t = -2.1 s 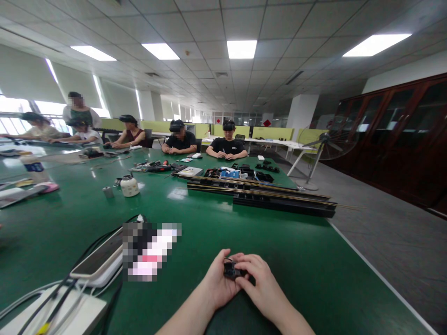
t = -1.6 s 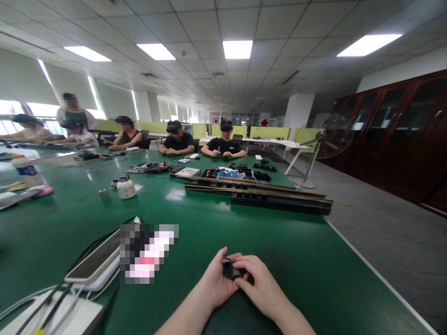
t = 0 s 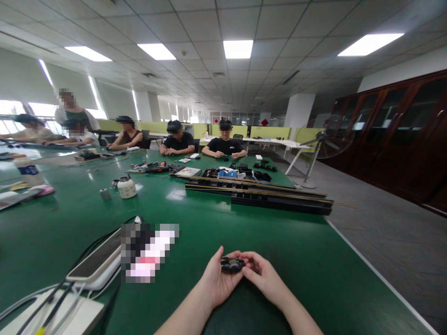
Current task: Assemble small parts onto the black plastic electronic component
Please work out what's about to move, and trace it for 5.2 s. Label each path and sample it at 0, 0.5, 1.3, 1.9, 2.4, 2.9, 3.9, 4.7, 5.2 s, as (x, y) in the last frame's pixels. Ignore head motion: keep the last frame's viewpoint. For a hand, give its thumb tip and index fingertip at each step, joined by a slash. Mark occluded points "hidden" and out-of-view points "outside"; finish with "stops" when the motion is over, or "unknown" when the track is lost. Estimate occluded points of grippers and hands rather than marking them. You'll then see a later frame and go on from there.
small gray metal part: (234, 263) (234, 264) (234, 264) (234, 264) (235, 265) (235, 266) (237, 264) (250, 251) (253, 248)
right hand: (241, 268)/(238, 257) (242, 269)/(238, 258) (242, 272)/(238, 259) (242, 273)/(237, 257) (241, 278)/(236, 264) (240, 278)/(237, 268) (239, 268)/(238, 262) (253, 254)/(251, 248) (257, 250)/(254, 247)

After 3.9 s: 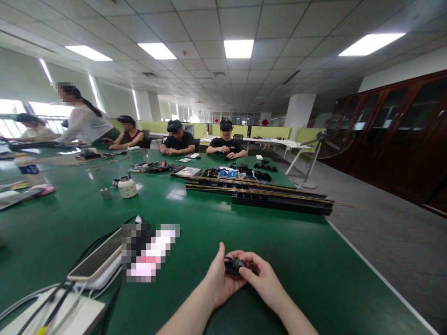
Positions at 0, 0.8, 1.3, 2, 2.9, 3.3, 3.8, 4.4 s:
small gray metal part: (238, 264) (251, 251) (254, 248) (256, 249) (257, 248) (257, 247) (247, 251) hidden
right hand: (239, 268)/(239, 263) (254, 254)/(251, 248) (258, 250)/(255, 247) (260, 249)/(257, 246) (260, 248)/(257, 246) (260, 248)/(257, 246) (249, 255)/(248, 248) (239, 281)/(232, 272)

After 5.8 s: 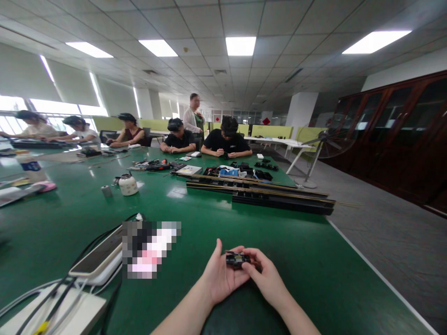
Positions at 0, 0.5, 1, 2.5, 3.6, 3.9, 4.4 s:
small gray metal part: (239, 258) (240, 254) (240, 257) (239, 257) (253, 247) (258, 244) (263, 242)
left hand: (223, 239)/(242, 249) (229, 244)/(241, 242) (230, 244)/(242, 248) (231, 243)/(240, 247) (224, 238)/(236, 249) stops
right hand: (243, 262)/(241, 253) (246, 259)/(241, 251) (242, 265)/(239, 254) (243, 264)/(241, 259) (257, 249)/(254, 242) (261, 247)/(259, 241) (266, 245)/(264, 240)

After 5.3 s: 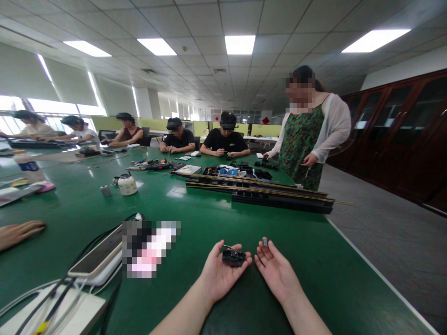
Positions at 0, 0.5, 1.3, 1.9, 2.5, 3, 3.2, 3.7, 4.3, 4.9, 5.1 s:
small gray metal part: (265, 241) (265, 241) (265, 241) (255, 244) (243, 253) (242, 255) (241, 256) (239, 258) (239, 259) stops
left hand: (226, 240)/(239, 246) (225, 240)/(238, 247) (226, 241)/(239, 247) (227, 242)/(240, 249) (229, 243)/(239, 250) (230, 244)/(238, 251) (229, 244)/(239, 252) (226, 241)/(234, 246) (236, 258)/(236, 245) (232, 264)/(236, 255) (233, 269)/(237, 256)
right hand: (269, 242)/(266, 239) (269, 242)/(266, 239) (267, 242)/(266, 240) (258, 247)/(258, 240) (245, 258)/(243, 250) (241, 272)/(235, 263) (241, 271)/(235, 262) (243, 269)/(239, 254) (244, 271)/(240, 252) (241, 270)/(237, 259) (241, 270)/(237, 262)

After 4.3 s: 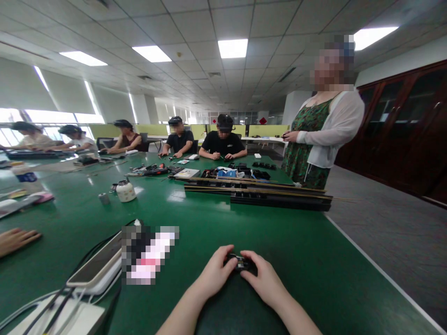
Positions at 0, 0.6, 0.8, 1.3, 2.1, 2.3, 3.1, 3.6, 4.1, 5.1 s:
small gray metal part: (239, 261) (238, 262) (237, 263) (238, 263) (243, 256) (246, 252) (261, 243) (266, 241) stops
left hand: (236, 260)/(236, 247) (232, 267)/(236, 257) (234, 271)/(237, 258) (234, 270)/(238, 255) stops
right hand: (245, 273)/(240, 254) (242, 272)/(237, 261) (242, 272)/(237, 264) (242, 270)/(238, 264) (244, 259)/(243, 254) (248, 254)/(248, 248) (263, 244)/(261, 240) (268, 242)/(266, 239) stops

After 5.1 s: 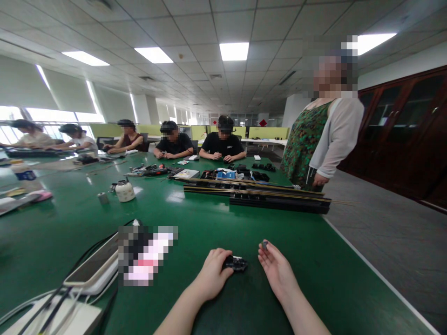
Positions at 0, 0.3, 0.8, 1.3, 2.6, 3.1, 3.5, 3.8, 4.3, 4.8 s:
small gray metal part: (265, 244) (265, 244) (263, 244) (258, 245) (237, 260) stops
right hand: (267, 244)/(266, 242) (267, 244)/(266, 242) (265, 243)/(265, 241) (259, 245)/(258, 242) (242, 263)/(239, 257) (240, 266)/(238, 261) (240, 271)/(234, 262) (240, 270)/(235, 262) (240, 271)/(236, 262) (241, 271)/(237, 255)

